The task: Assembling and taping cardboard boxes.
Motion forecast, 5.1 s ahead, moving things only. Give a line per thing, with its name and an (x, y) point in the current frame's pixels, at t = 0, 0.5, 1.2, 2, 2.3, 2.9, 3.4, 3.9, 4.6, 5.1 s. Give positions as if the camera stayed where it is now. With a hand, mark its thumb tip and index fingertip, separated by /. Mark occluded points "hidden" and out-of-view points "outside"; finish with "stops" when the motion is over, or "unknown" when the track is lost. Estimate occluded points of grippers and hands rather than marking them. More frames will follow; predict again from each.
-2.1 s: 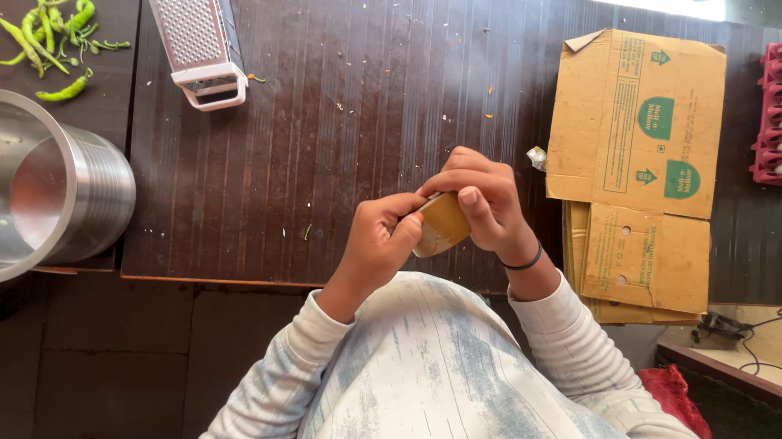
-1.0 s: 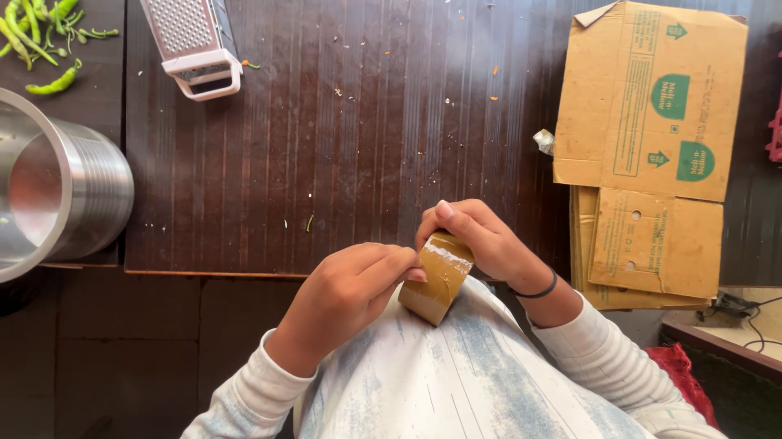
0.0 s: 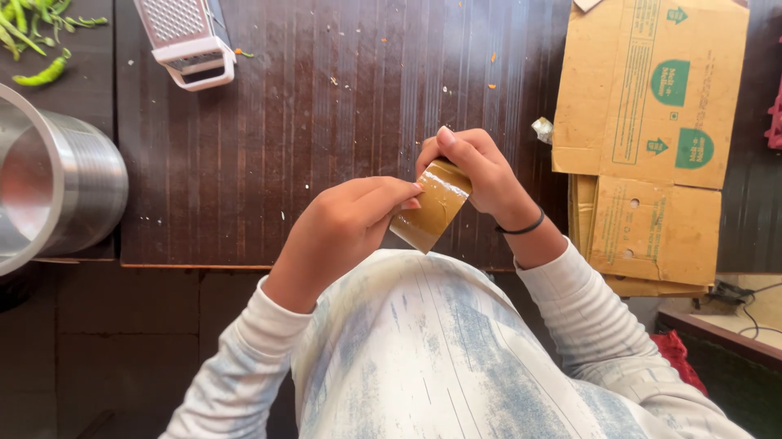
brown packing tape roll: (431, 206) (429, 210) (423, 211) (414, 185) (409, 193) (396, 206) (252, 150) (232, 148) stops
cardboard box with green logos: (648, 128) (648, 128) (648, 128) (648, 128) (648, 128) (648, 128) (648, 128) (639, 133) (651, 137) (514, 101)
left hand: (404, 204)/(414, 190) (403, 206)/(407, 194) (401, 211)/(401, 196) (410, 224)/(412, 218) (392, 203)/(387, 200) (354, 174)/(357, 154) (285, 179)/(258, 133) (481, 161)/(480, 137) (553, 171)/(545, 183) (371, 136)/(362, 143)
right hand: (447, 132)/(426, 178) (440, 138)/(421, 180) (436, 146)/(418, 182) (427, 121)/(410, 161) (418, 130)/(401, 160) (407, 142)/(394, 178) (437, 129)/(439, 113) (665, 202)/(720, 206) (631, 206)/(665, 208) (429, 199)/(433, 191)

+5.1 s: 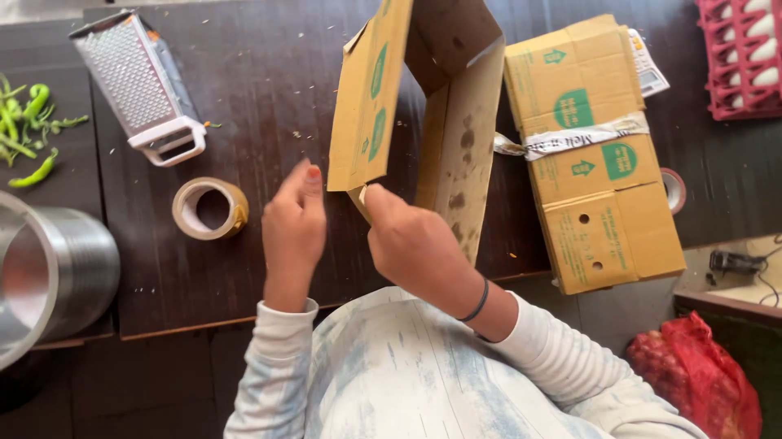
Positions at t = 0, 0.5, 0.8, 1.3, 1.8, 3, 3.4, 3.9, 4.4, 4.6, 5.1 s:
cardboard box with green logos: (418, 128) (372, 137) (371, 156) (380, 164) (380, 166) (394, 154) (388, 152) (382, 155) (367, 167) (367, 167) (379, 183)
left hand: (325, 176)/(322, 183) (323, 155)/(299, 107) (306, 170)/(288, 128) (327, 192)/(300, 154) (351, 187)/(328, 148) (327, 211)/(350, 184) (402, 252)/(386, 244) (358, 215)/(315, 169) (400, 228)/(386, 188) (404, 239)/(391, 196) (230, 228)/(222, 197)
right hand: (381, 224)/(380, 216) (348, 267)/(357, 238) (444, 177)/(447, 134) (447, 154)/(452, 114) (388, 161)/(407, 122) (472, 105)/(491, 37) (437, 106)/(408, 41) (419, 99)/(419, 87) (379, 80)/(361, 52) (381, 89)/(383, 56) (364, 121)/(377, 77)

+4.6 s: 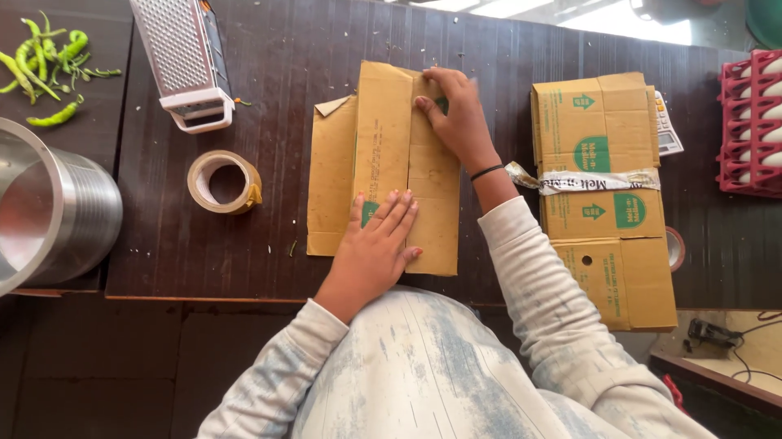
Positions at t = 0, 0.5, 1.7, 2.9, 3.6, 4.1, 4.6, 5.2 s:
brown packing tape roll: (224, 182) (224, 182) (428, 162) (454, 164) (477, 161) (470, 165) (445, 162) (320, 178)
cardboard box with green logos: (393, 171) (401, 189) (410, 190) (410, 190) (404, 192) (417, 184) (397, 188) (391, 181)
left hand: (418, 248)/(413, 203) (248, 206)/(247, 173) (439, 201)/(430, 181) (462, 174)/(447, 155) (470, 152)/(479, 156) (462, 156)/(443, 167) (448, 154)/(434, 165) (346, 170)/(313, 176)
right hand: (421, 99)/(430, 68) (399, 127)/(419, 87) (457, 128)/(446, 130) (495, 170)/(496, 171) (450, 192)/(465, 183) (455, 230)/(464, 239) (378, 264)/(372, 220) (375, 262)/(368, 221)

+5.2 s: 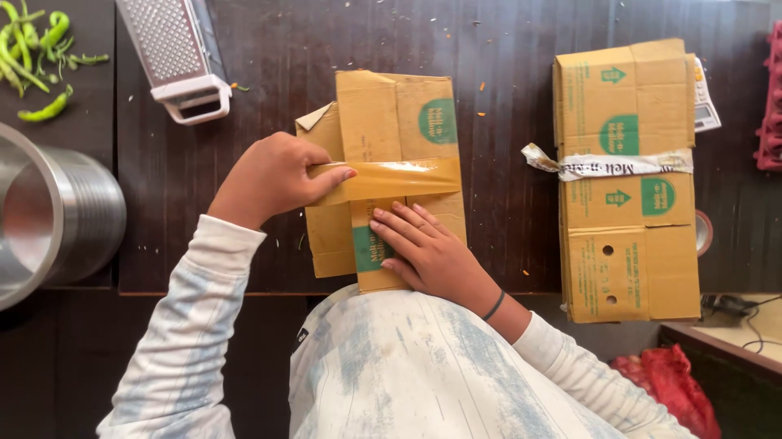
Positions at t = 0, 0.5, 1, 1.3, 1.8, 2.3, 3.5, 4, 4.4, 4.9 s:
brown packing tape roll: (320, 183) (311, 185) (315, 189) (345, 196) (336, 197) (341, 195) hidden hidden hidden hidden
cardboard box with green logos: (397, 180) (385, 178) (398, 175) (424, 178) (422, 179) (434, 178) (689, 302) hidden hidden hidden
wooden drawer: hidden hidden hidden hidden hidden hidden (617, 235) (617, 235) outside outside
left hand: (349, 171)/(314, 177) (339, 165)/(314, 180) (316, 174)/(317, 171) (343, 196)/(349, 181) (349, 194)/(342, 188) (361, 198)/(347, 180) (697, 290)/(712, 280) outside outside outside
right hand: (381, 266)/(373, 223) (354, 238)/(360, 177) (400, 221)/(418, 163) (428, 219)/(442, 166) (376, 209)/(384, 158) (371, 230)/(380, 186) (762, 346)/(768, 343) (758, 301)/(771, 287) outside outside

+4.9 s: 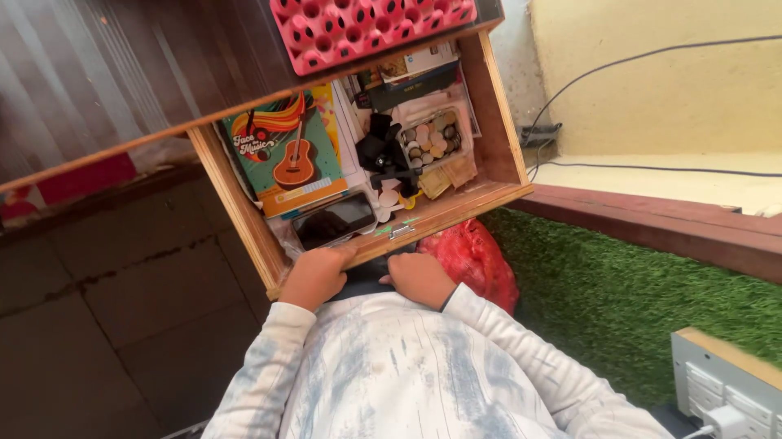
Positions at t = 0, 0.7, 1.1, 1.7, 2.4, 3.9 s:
green notebook with guitar cover: (281, 149) (281, 149) (281, 149) (281, 149) (287, 149) (346, 131)
left hand: (340, 272)/(353, 250) (335, 247)/(329, 235) (330, 212)/(326, 203) (348, 233)/(355, 196) (318, 114)/(307, 90) (356, 179)/(342, 161)
right hand: (382, 279)/(400, 273) (459, 152)/(467, 140) (457, 139)/(460, 148) (458, 111)/(463, 119) (391, 142)/(399, 129) (369, 134)/(375, 123)

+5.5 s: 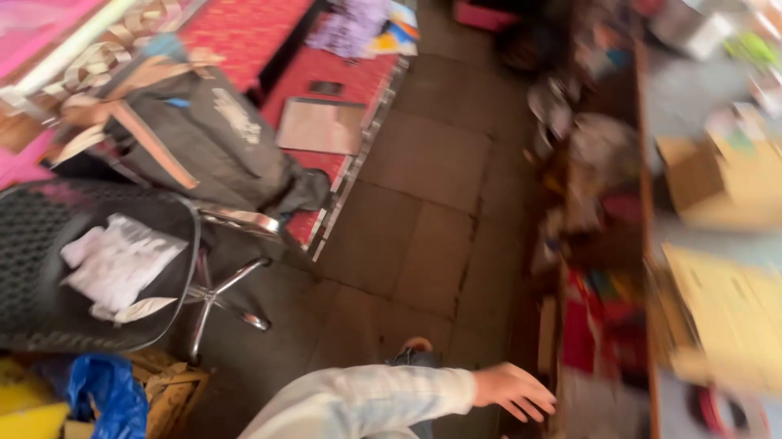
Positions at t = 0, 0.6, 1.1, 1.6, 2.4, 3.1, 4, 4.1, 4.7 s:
blue pen: hidden hidden hidden hidden hidden outside outside outside (744, 56)
blue pen cap: hidden hidden hidden hidden hidden outside outside (632, 12) (724, 62)
left hand: (546, 393)/(552, 400) (319, 140)/(329, 138) (312, 26)/(317, 27) outside outside outside outside (643, 2)/(637, 12) (734, 55)/(727, 68)
right hand: (515, 421)/(508, 409) (460, 158)/(450, 161) outside outside outside outside outside outside (758, 40)/(761, 45)

